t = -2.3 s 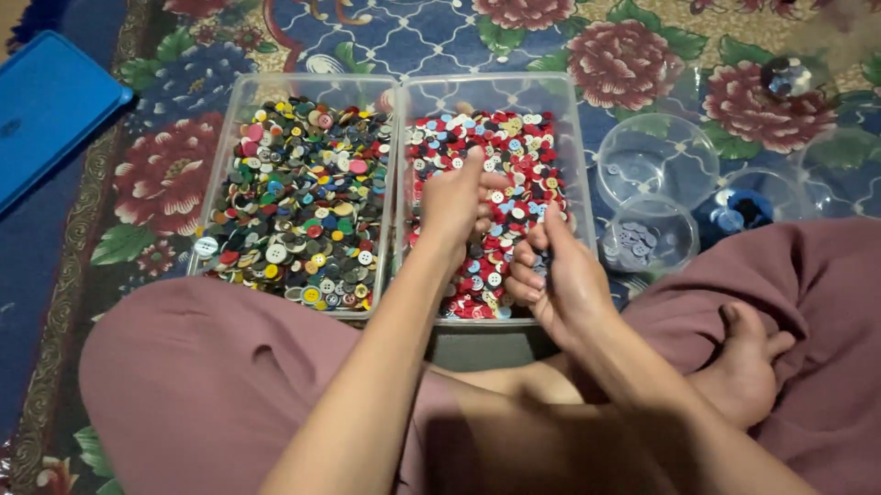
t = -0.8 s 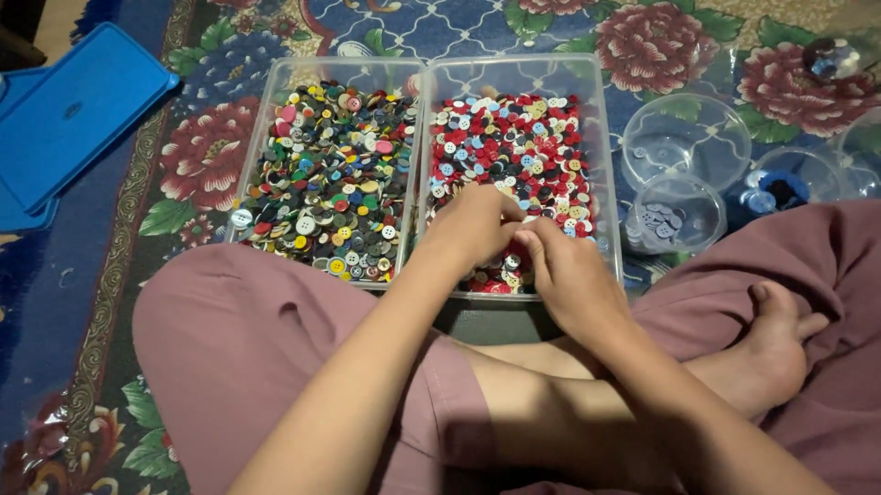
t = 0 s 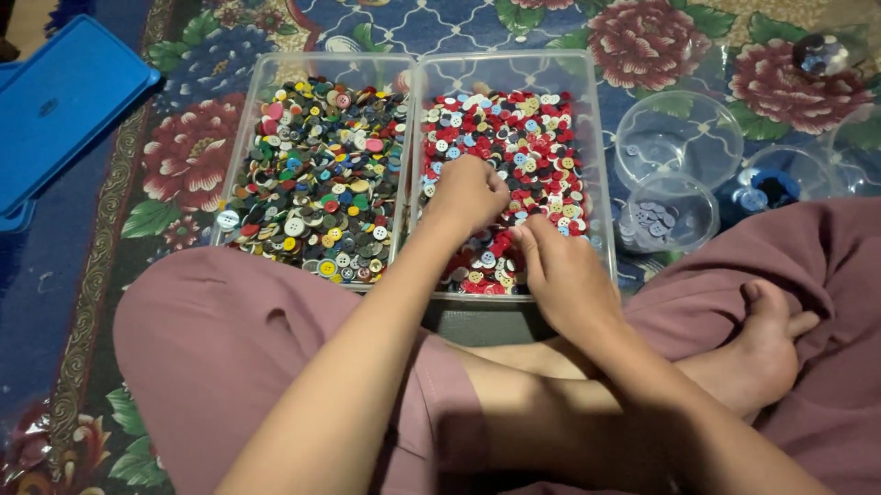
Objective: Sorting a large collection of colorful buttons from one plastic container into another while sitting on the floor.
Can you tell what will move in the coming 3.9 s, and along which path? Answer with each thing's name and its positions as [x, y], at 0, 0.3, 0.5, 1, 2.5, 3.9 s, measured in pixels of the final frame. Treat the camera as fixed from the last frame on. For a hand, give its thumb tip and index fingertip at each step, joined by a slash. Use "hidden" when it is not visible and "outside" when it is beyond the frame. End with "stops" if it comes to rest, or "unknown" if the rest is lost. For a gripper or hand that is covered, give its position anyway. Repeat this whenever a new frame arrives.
left hand: [499, 196]/[505, 200] [503, 208]/[510, 208] [500, 205]/[501, 213] [473, 193]/[480, 193] [468, 162]/[471, 156] [497, 152]/[499, 153]
right hand: [519, 232]/[524, 251] [517, 236]/[517, 250] [515, 240]/[514, 254] [530, 215]/[537, 198] [528, 202]/[525, 220] [547, 127]/[540, 164]

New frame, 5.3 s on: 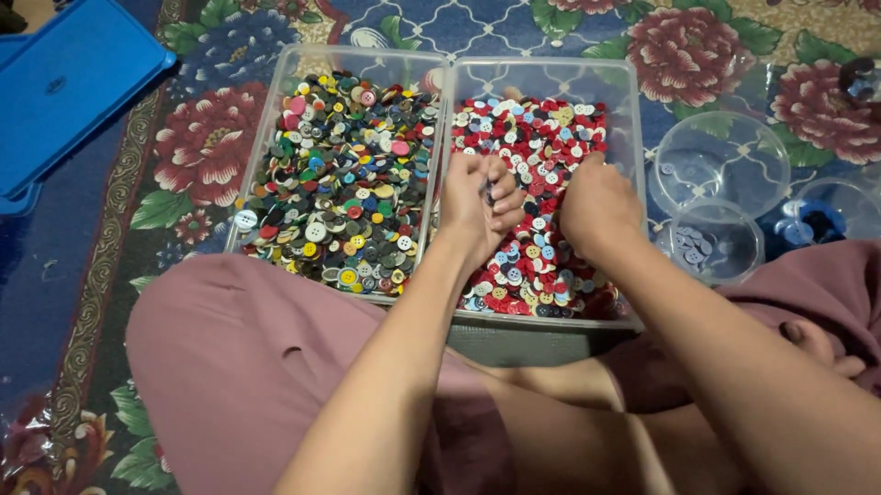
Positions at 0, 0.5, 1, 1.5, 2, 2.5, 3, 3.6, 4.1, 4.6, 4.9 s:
handful of grey-blue buttons: hidden [579, 216] [607, 242] [597, 242] [593, 239] [589, 237] [573, 227] hidden hidden hidden hidden
handful of grey-blue buttons: [487, 193] hidden hidden hidden hidden hidden hidden [494, 123] hidden hidden hidden
left hand: [482, 155]/[487, 169] [497, 149]/[506, 147] [488, 151]/[488, 125] [531, 152]/[528, 152] [539, 204]/[532, 196] [562, 153]/[561, 153] [582, 131]/[583, 132] [475, 80]/[501, 86] [498, 97]/[504, 102] [548, 177]/[545, 191] [521, 198]/[527, 209]
right hand: [583, 202]/[596, 179] [576, 180]/[575, 198] [609, 166]/[609, 195] [602, 173]/[584, 181] [546, 192]/[545, 196] [591, 184]/[585, 207] [598, 173]/[569, 212] [602, 94]/[581, 122] [566, 105]/[559, 105] [558, 177]/[552, 196] [598, 216]/[592, 223]

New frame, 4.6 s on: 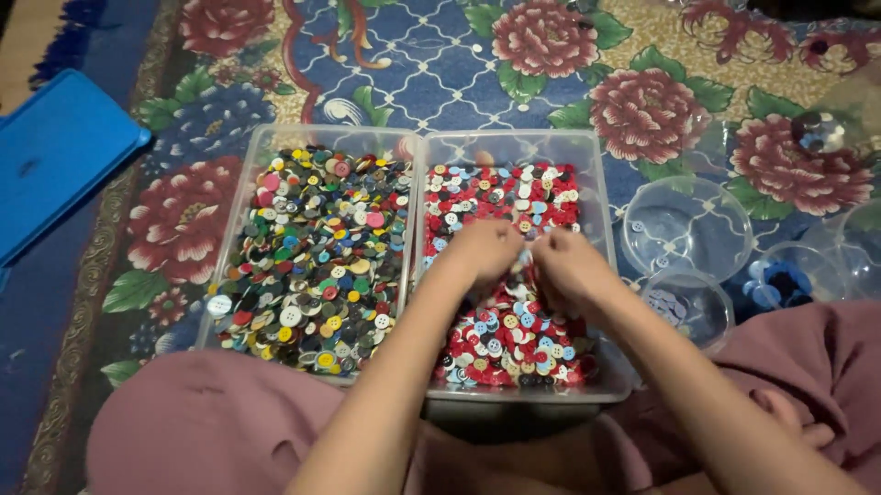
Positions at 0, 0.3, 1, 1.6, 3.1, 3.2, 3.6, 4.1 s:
left hand: [525, 251]/[524, 261] [499, 277]/[506, 285] [531, 288]/[538, 280] [519, 278]/[528, 267] [474, 264]/[471, 277] [471, 257]/[469, 275] [459, 244]/[459, 252] [466, 200]/[475, 203]
right hand: [535, 246]/[531, 263] [577, 294]/[572, 295] [534, 350]/[552, 379] [540, 339]/[557, 374] [573, 252]/[555, 280] [555, 250]/[554, 260] [547, 254]/[538, 235] [550, 226]/[541, 239]

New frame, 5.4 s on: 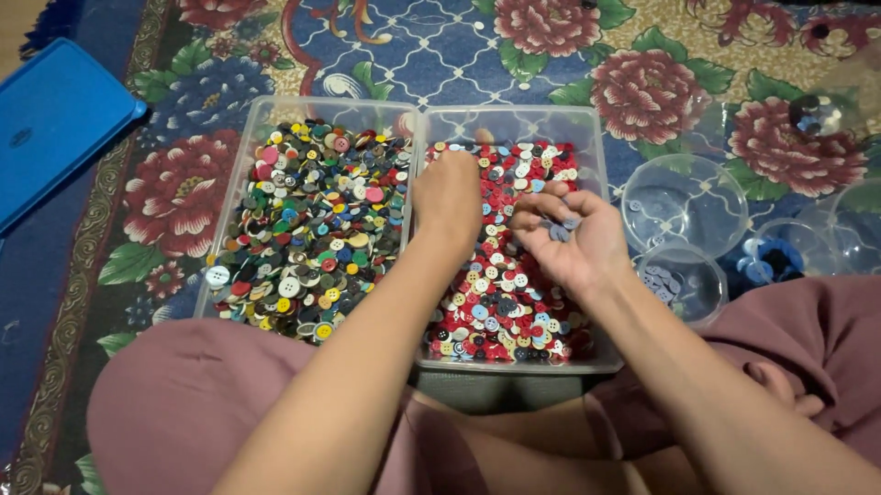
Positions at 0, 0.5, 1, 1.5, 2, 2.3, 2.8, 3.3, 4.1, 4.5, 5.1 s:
handful of grey-blue buttons: [562, 230] [555, 211] [549, 193] [542, 176] [548, 257] hidden hidden hidden hidden hidden hidden
handful of grey-blue buttons: hidden hidden hidden [459, 198] [487, 246] hidden hidden hidden hidden hidden hidden
left hand: [451, 178]/[461, 185] [451, 165]/[461, 175] [456, 163]/[467, 172] [462, 168]/[462, 178] [472, 208]/[499, 201] [541, 234]/[582, 249] [753, 269]/[776, 284] [748, 282]/[761, 285] [780, 295]/[774, 263] [642, 289]/[659, 241] [513, 333]/[443, 317]
right hand: [563, 192]/[565, 182] [511, 148]/[513, 149] [510, 144]/[514, 153] [535, 154]/[542, 164] [570, 203]/[556, 232] [673, 201]/[637, 274] [850, 267]/[777, 292] [829, 288]/[791, 298] [805, 277]/[792, 276] [759, 307]/[753, 287] [530, 340]/[562, 324]

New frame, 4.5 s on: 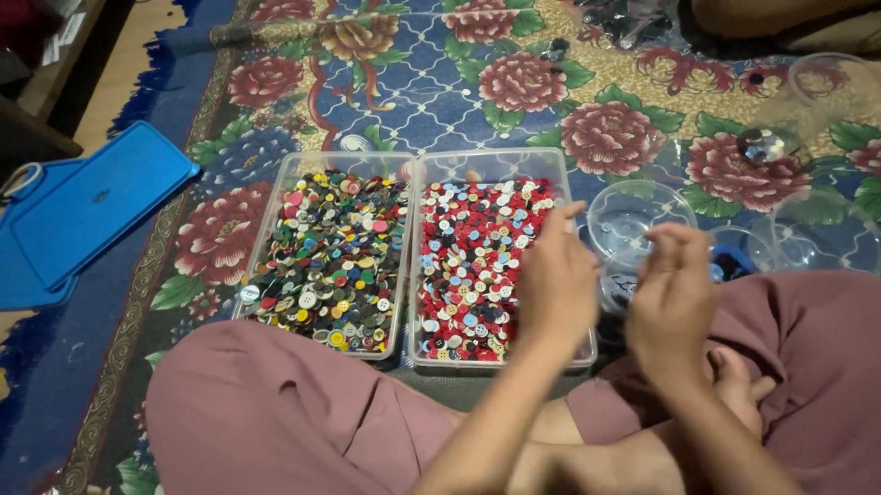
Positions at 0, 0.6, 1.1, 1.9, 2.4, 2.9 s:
left hand: [570, 238]/[583, 206] [491, 313]/[432, 302] [507, 294]/[480, 304] [438, 266]/[433, 229] [448, 287]/[460, 268] [451, 307]/[440, 283]
right hand: [662, 249]/[654, 234] [509, 324]/[537, 311] [497, 283]/[514, 310] [531, 299]/[505, 246] [548, 298]/[515, 265] [536, 302]/[532, 289]

